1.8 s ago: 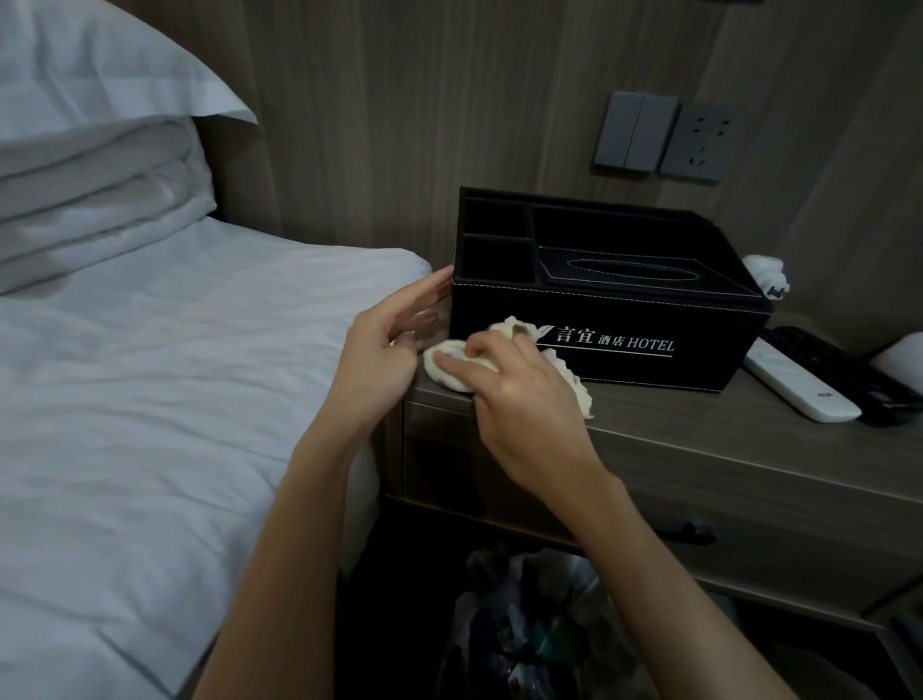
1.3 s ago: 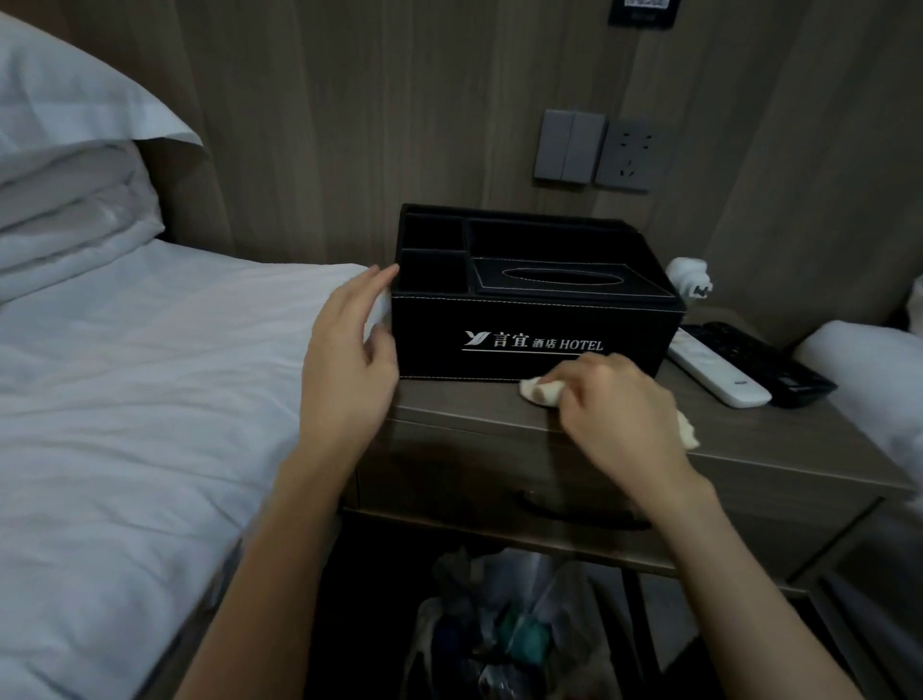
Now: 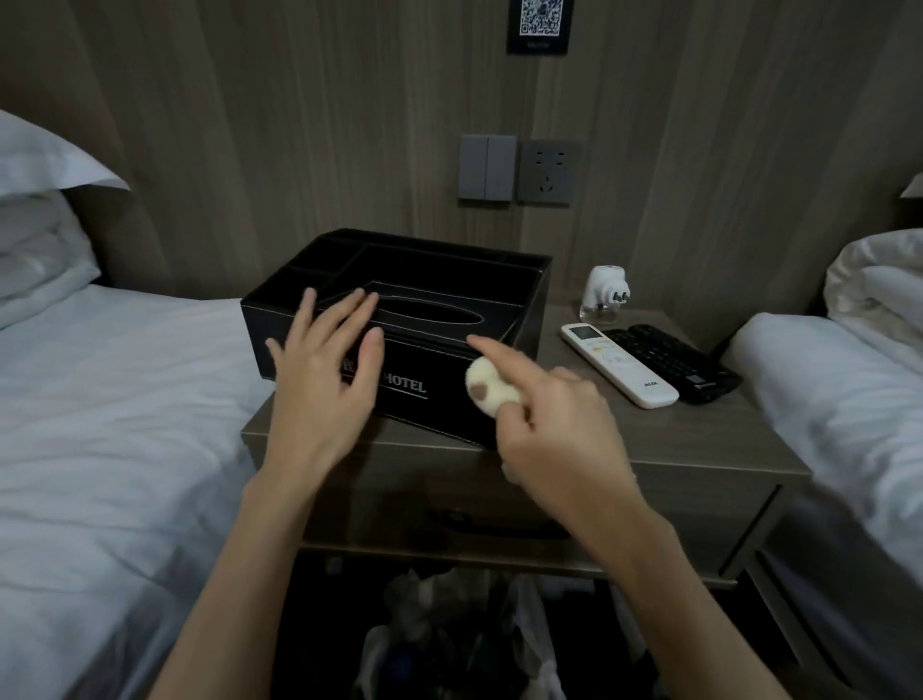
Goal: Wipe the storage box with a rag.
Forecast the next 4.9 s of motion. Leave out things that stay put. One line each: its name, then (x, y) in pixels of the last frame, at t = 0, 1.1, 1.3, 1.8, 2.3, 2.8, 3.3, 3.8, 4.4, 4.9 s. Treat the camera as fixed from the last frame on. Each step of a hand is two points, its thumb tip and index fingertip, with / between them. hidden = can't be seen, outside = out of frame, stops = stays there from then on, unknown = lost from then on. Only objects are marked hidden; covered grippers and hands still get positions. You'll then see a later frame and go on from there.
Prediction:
black leather storage box: (399, 329) (452, 337) (448, 342) (447, 343) (453, 345) (452, 340) (455, 343) (457, 337) (447, 343) (455, 342)
cream spotted rag: (495, 393) (545, 366) (539, 380) (463, 343) (471, 442) (421, 359) (452, 457) (412, 392) (486, 366) (502, 412)
left hand: (374, 327)/(373, 291) (410, 383)/(394, 307) (387, 389)/(389, 324) (355, 352)/(385, 324) (356, 354)/(384, 329) (349, 364)/(374, 327) (340, 390)/(373, 327) (329, 404)/(368, 326) (373, 355)/(391, 325) (377, 357)/(404, 338)
right hand: (510, 396)/(461, 323) (547, 330)/(524, 293) (540, 346)/(514, 306) (469, 370)/(462, 343) (440, 463)/(436, 461) (428, 388)/(408, 332) (416, 489)/(392, 471) (392, 407)/(359, 371) (507, 383)/(463, 349) (482, 438)/(443, 414)

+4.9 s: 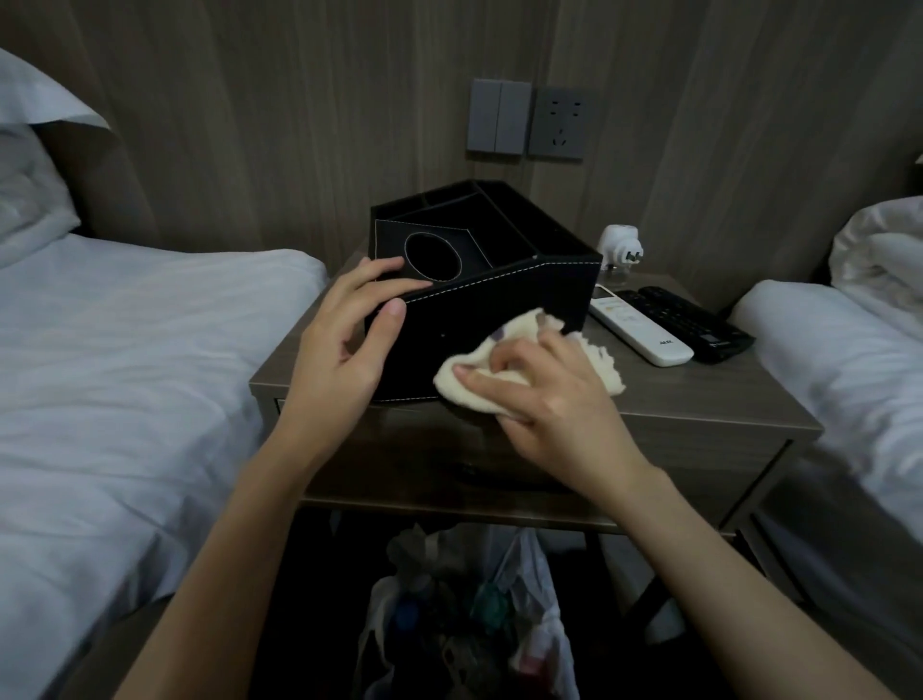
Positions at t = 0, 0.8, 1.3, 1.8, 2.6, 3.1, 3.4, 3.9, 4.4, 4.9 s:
black leather storage box: (479, 289) (470, 288) (478, 286) (473, 282) (374, 289) (429, 298) (449, 301) stops
cream spotted rag: (522, 364) (558, 321) (594, 345) (580, 320) (465, 311) (474, 306) (459, 316) (361, 267) (351, 348) (362, 284)
left hand: (397, 302)/(425, 283) (388, 301)/(416, 284) (412, 284)/(425, 258) (454, 297)/(469, 262) (353, 291)/(307, 230) (351, 305)/(314, 216) (319, 297)/(285, 219) (212, 244)/(297, 222) (179, 245)/(296, 228) (190, 246)/(296, 225)
right hand: (501, 390)/(462, 365) (555, 352)/(526, 328) (618, 352)/(595, 325) (591, 298)/(548, 257) (478, 289)/(428, 222) (484, 274)/(457, 237) (475, 281)/(442, 231) (379, 272)/(345, 222) (342, 346)/(315, 324) (378, 286)/(349, 253)

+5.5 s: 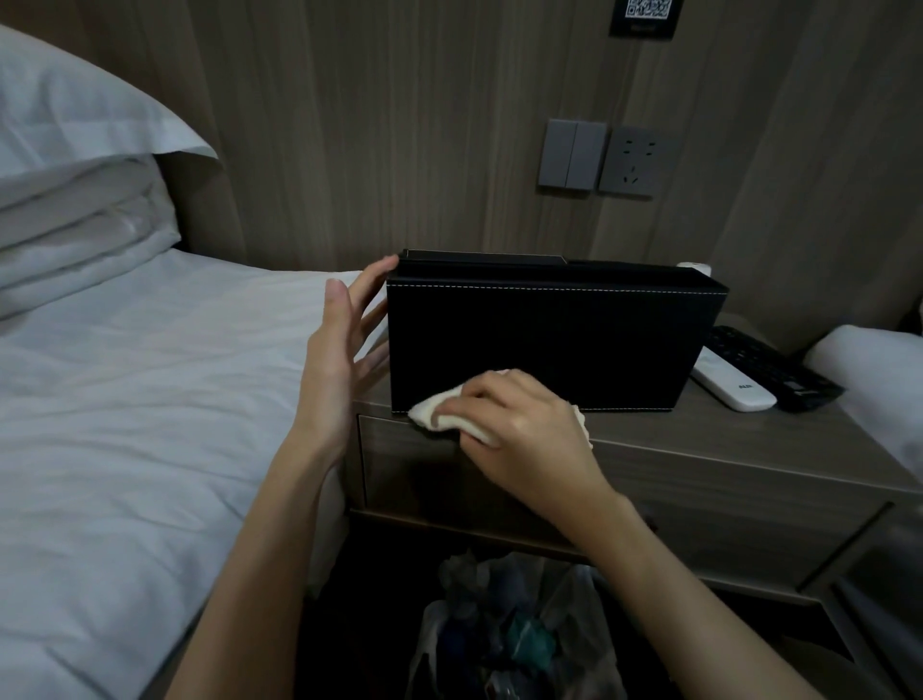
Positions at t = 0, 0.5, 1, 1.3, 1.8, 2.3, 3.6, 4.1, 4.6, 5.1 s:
black leather storage box: (548, 333) (548, 334) (549, 333) (545, 334) (553, 334) (553, 333) (524, 327) stops
cream spotted rag: (483, 410) (523, 297) (524, 407) (592, 314) (555, 399) (650, 296) (620, 360) (616, 401) (649, 323) (659, 409)
left hand: (336, 277)/(399, 256) (342, 279)/(398, 257) (352, 281)/(400, 253) (400, 302)/(390, 248) (487, 331)/(522, 263) (507, 321)/(536, 267) (484, 299)/(512, 256) (492, 297)/(514, 259) (554, 302)/(567, 266) (548, 314)/(567, 264)
right hand: (467, 421)/(443, 406) (530, 311)/(516, 279) (500, 433)/(474, 414) (600, 328)/(580, 304) (537, 410)/(519, 394) (655, 312)/(638, 286) (596, 383)/(578, 346) (612, 389)/(582, 387) (656, 345)/(642, 317) (655, 406)/(627, 404)

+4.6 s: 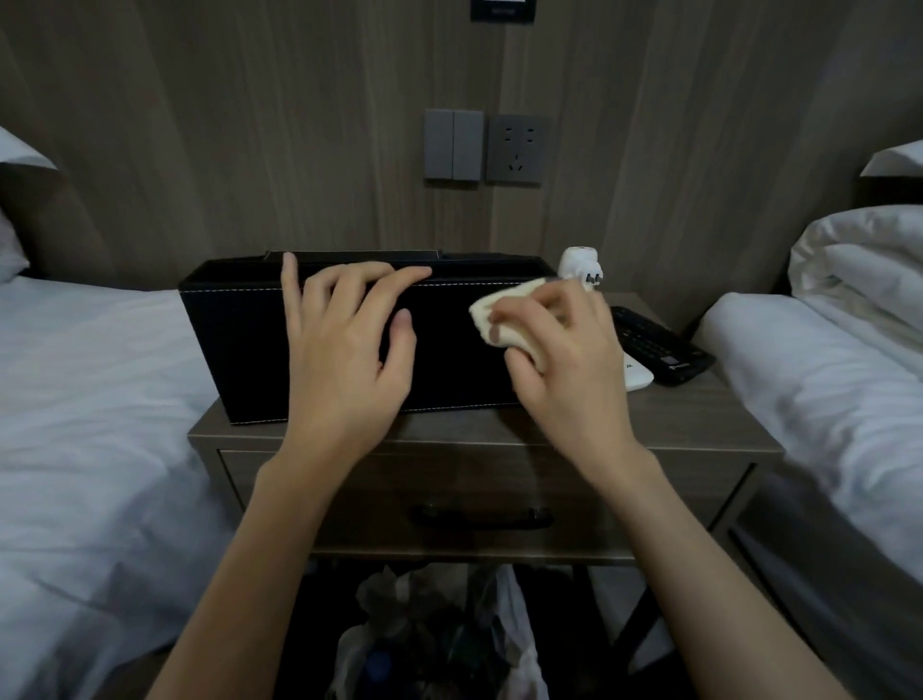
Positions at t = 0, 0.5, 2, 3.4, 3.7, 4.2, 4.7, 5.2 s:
black leather storage box: (375, 338) (375, 338) (372, 326) (363, 337) (374, 339) (358, 336) (366, 338) (336, 339)
cream spotted rag: (512, 318) (538, 405) (285, 386) (379, 358) (420, 450) (424, 352) (399, 457) (371, 341)
left hand: (401, 307)/(417, 267) (397, 321)/(415, 265) (290, 318)/(270, 265) (306, 324)/(328, 288) (337, 342)/(334, 295) (310, 354)/(294, 310) (273, 316)/(278, 310) (235, 314)/(247, 309)
right hand: (521, 339)/(504, 312) (530, 401)/(505, 401) (376, 368)/(355, 282) (413, 358)/(395, 328) (395, 476)/(381, 458) (465, 359)/(450, 333) (378, 485)/(359, 474) (420, 363)/(388, 326)

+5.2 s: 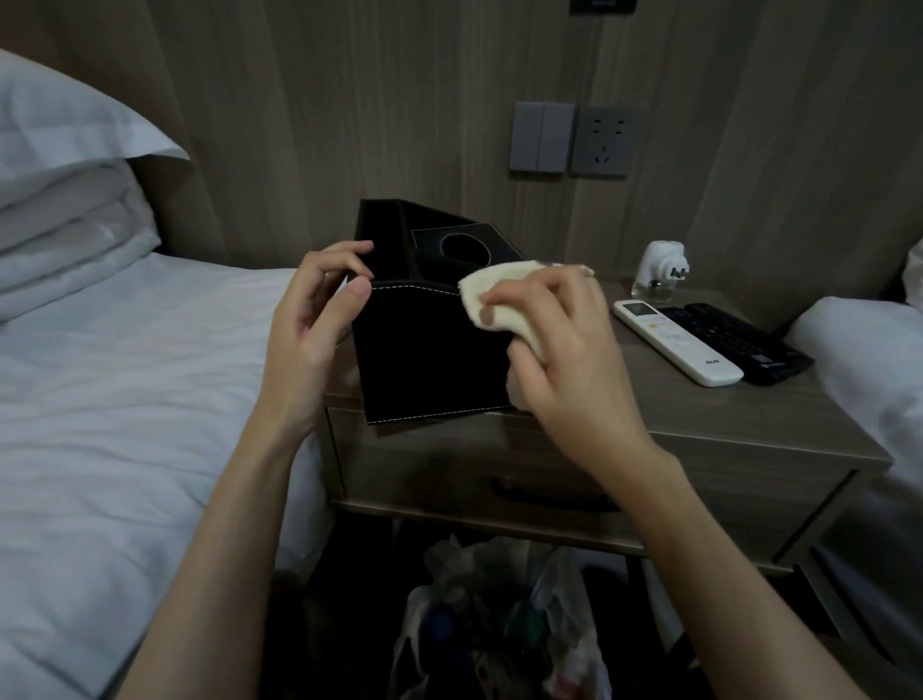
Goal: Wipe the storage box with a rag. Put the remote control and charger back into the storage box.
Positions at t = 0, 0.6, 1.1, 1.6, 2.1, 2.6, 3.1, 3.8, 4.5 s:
black leather storage box: (447, 310) (447, 308) (450, 306) (455, 305) (453, 302) (408, 298) (398, 273) (446, 263) (478, 252)
cream spotted rag: (508, 303) (528, 370) (555, 364) (648, 334) (641, 389) stops
left hand: (367, 282)/(375, 279) (362, 279)/(381, 250) (435, 309)/(446, 256) (453, 333)/(455, 259) (459, 340)/(452, 263) (405, 364)/(378, 268) (386, 299)/(337, 232) (383, 295)/(380, 277) (481, 263)/(478, 216)
right hand: (520, 337)/(493, 302) (502, 390)/(484, 385) (535, 391)/(518, 368) (642, 348)/(624, 328) (553, 340)/(533, 278) (463, 348)/(465, 326) (411, 301)/(401, 303) (459, 282)/(466, 235) (673, 273)/(679, 251)

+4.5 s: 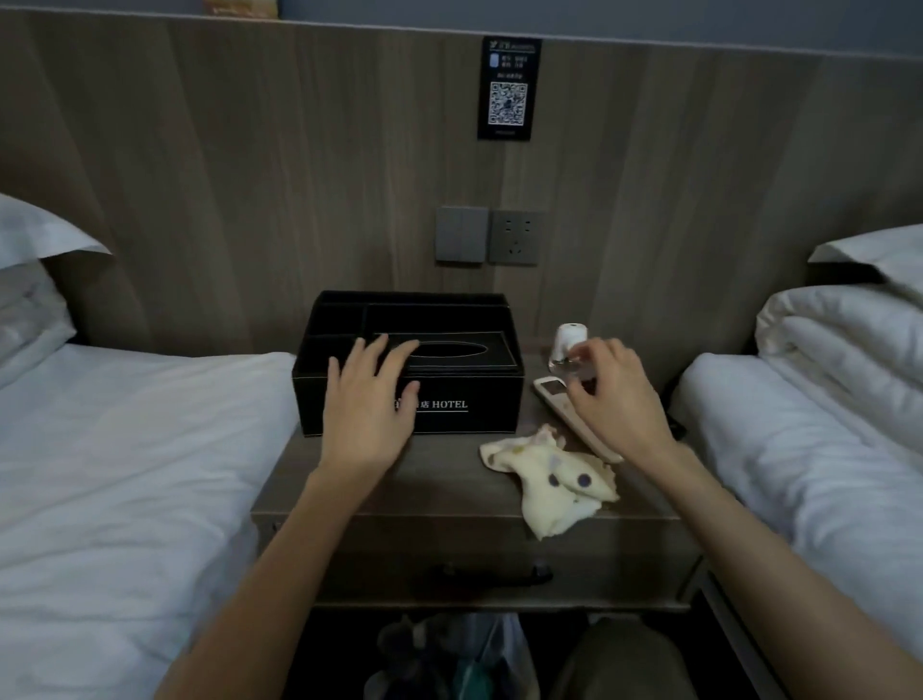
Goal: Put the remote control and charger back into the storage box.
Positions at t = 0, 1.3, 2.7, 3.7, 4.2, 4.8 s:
white remote control: (574, 417) (583, 422) (472, 286) (254, 275) (254, 283) (277, 222)
black remote control: hidden (623, 406) (586, 315) (362, 252) (333, 325) (326, 332)
left hand: (412, 378)/(407, 335) (559, 420)/(593, 396) (440, 306)/(444, 251) (229, 298)/(210, 253) (229, 302)/(211, 263) (263, 229)/(253, 176)
right hand: (571, 376)/(575, 355) (614, 416)/(636, 401) (562, 306)/(578, 309) (353, 249)/(365, 238) (330, 347)/(338, 331) (282, 229)/(281, 210)

